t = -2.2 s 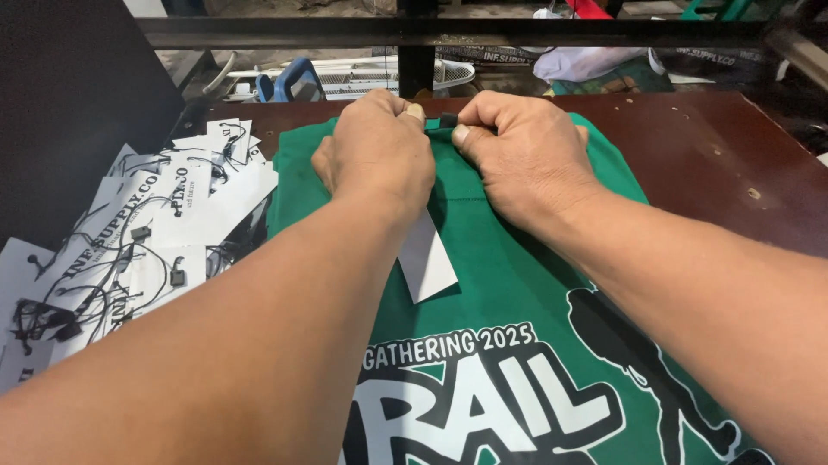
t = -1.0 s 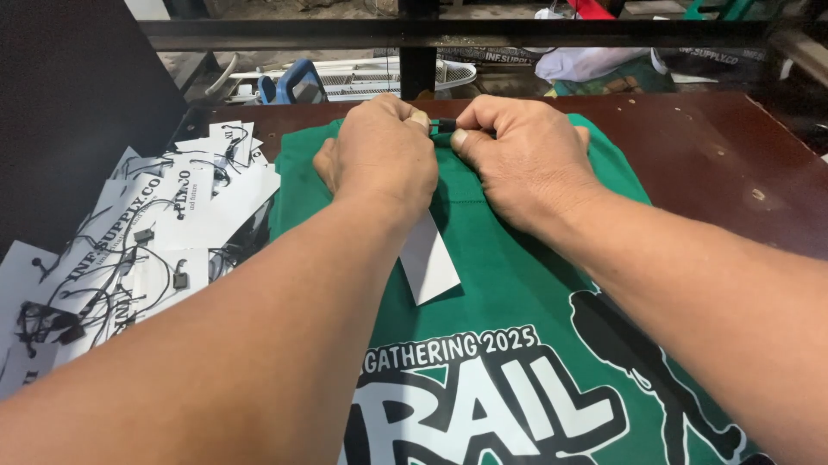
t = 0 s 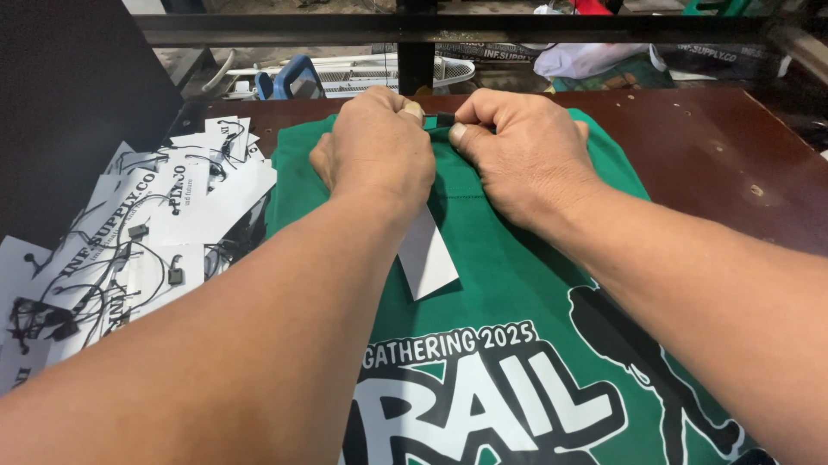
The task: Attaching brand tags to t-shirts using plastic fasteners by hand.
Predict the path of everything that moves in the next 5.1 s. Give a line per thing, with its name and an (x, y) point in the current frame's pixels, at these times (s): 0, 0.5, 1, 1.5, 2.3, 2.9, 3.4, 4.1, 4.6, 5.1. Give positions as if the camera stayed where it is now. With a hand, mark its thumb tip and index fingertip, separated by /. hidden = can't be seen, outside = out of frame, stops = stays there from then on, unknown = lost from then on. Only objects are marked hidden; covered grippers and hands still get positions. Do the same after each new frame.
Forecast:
left hand: (404, 114)/(423, 124) (407, 118)/(425, 128) (405, 114)/(420, 127) (412, 118)/(428, 132) (409, 102)/(424, 129) (430, 115)/(430, 136) (362, 166)/(373, 148) (415, 101)/(428, 108) (430, 125)/(438, 130) (345, 145)/(361, 157)
right hand: (452, 128)/(439, 136) (452, 129)/(439, 135) (452, 126)/(439, 134) (452, 128)/(439, 135) (454, 130)/(450, 148) (456, 133)/(448, 148) (461, 135)/(450, 151) (470, 133)/(465, 142) (470, 127)/(462, 144) (472, 129)/(465, 149)

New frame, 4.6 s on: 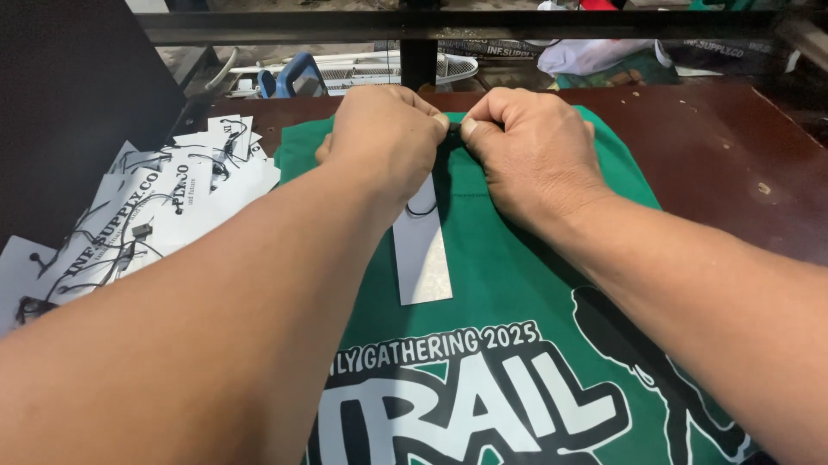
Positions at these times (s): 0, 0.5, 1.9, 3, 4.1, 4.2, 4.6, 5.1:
white tag with black cord fastener: (419, 236) (423, 237) (420, 231) (423, 233) (430, 200) (436, 180) (440, 181) (437, 200)
left hand: (435, 122)/(442, 127) (348, 142)/(365, 154) (428, 124)/(418, 128) (420, 107)/(422, 119) (425, 138)/(398, 103) (450, 188)/(417, 143) (493, 262)/(445, 188) (644, 315)/(586, 208)
right hand: (474, 125)/(466, 141) (477, 126)/(470, 147) (475, 124)/(468, 141) (486, 111)/(484, 129) (606, 113)/(597, 115) (621, 123)/(610, 124) (671, 154)/(649, 164) (614, 241)/(614, 241)

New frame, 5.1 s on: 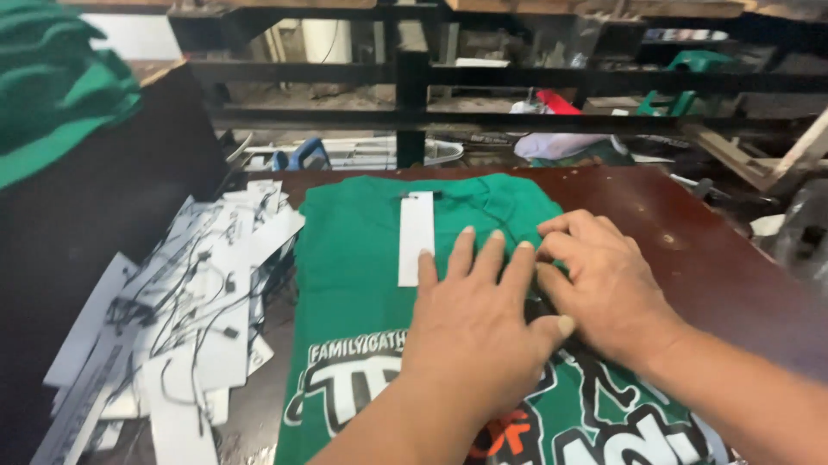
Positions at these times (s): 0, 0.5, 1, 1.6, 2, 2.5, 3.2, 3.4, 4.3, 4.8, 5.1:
left hand: (553, 309)/(515, 241) (576, 336)/(542, 270) (587, 356)/(555, 324) outside/(583, 340) (613, 429)/(580, 373) outside/(587, 374) outside/(585, 355) (632, 460)/(598, 390) (622, 435)/(591, 342) (601, 401)/(563, 300) (592, 369)/(578, 311)
right hand: (542, 268)/(543, 269) (559, 269)/(542, 248) (558, 267)/(542, 228) (565, 274)/(545, 232) (566, 274)/(550, 244) (569, 273)/(551, 247) (570, 271)/(554, 248) (569, 270)/(551, 248) (573, 240)/(570, 206) (557, 228)/(556, 199) (554, 194)/(551, 195)

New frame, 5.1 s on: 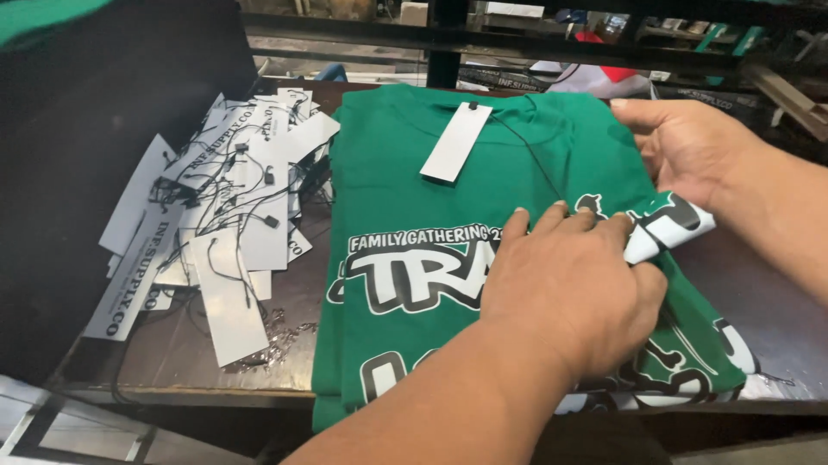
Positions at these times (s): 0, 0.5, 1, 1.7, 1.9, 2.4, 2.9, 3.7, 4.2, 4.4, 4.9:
green printed t-shirt: (499, 230) (499, 229) (497, 231) (520, 226) (560, 223) (576, 218) (641, 229) (719, 244) (729, 241) (730, 244) (723, 228)
white tag with black cord fastener: (455, 142) (454, 144) (450, 148) (474, 139) (525, 134) (547, 130) (631, 136) (710, 159) (717, 156) (716, 157) (709, 154)
left hand: (642, 268)/(625, 223) (647, 267)/(624, 249) (630, 289)/(627, 269) (707, 245)/(679, 268) (768, 237)/(722, 254) (794, 233)/(747, 228) outside/(824, 242) outside outside outside outside
right hand: (609, 110)/(604, 114) (586, 116)/(583, 111) (567, 111)/(551, 116) (608, 92)/(601, 85) (656, 96)/(654, 88) (681, 129)/(670, 98) (761, 142)/(742, 111) outside/(822, 135) (821, 201)/(807, 153) (819, 203)/(802, 159) (819, 200)/(810, 164)

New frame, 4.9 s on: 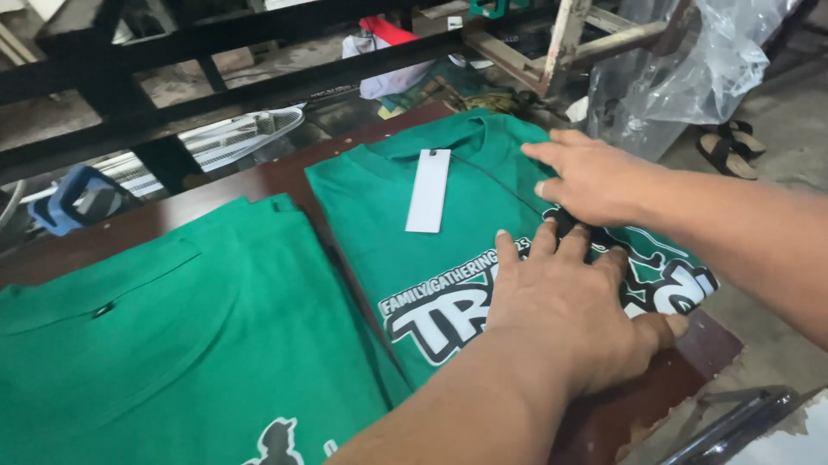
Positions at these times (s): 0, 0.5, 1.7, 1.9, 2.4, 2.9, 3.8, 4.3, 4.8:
left hand: (678, 314)/(614, 254) (308, 261)/(254, 201) (64, 454)/(14, 382) (65, 457)/(15, 384) (51, 463)/(8, 385) (54, 462)/(8, 385) outside/(0, 390) outside outside
right hand: (540, 185)/(524, 145) (381, 195)/(365, 140) (117, 366)/(130, 297) (116, 369)/(136, 302) (291, 199)/(324, 168) (295, 217)/(327, 195) (290, 206)/(313, 178) (35, 379)/(75, 307) (23, 384)/(71, 309)

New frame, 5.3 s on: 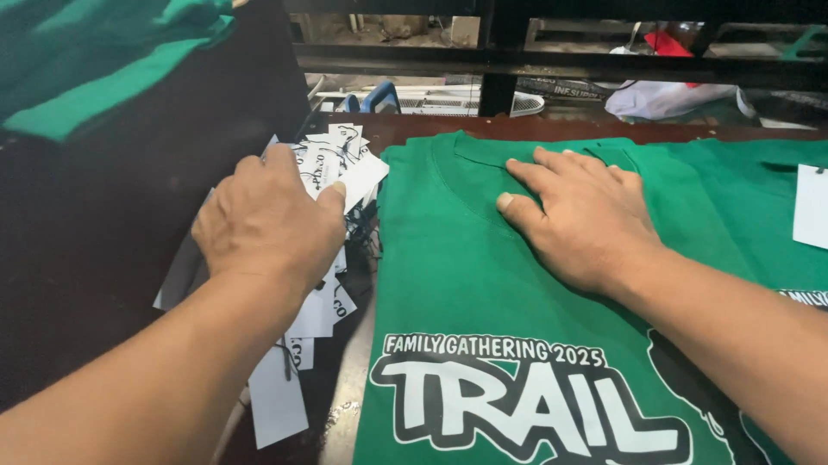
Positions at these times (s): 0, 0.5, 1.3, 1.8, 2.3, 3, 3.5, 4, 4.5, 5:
white tag with black cord fastener: (318, 294) (309, 287) (346, 248) (334, 244) (341, 258) (319, 237) (309, 227) (331, 232) (325, 236) (331, 239)
left hand: (338, 189)/(287, 185) (325, 207)/(296, 197) (333, 176)/(315, 193) (317, 182)/(308, 161) (336, 202)/(329, 183) (266, 138)/(288, 134) (272, 122)/(290, 117) (293, 152)/(307, 145) (264, 179)/(274, 161) (265, 173)/(263, 168)

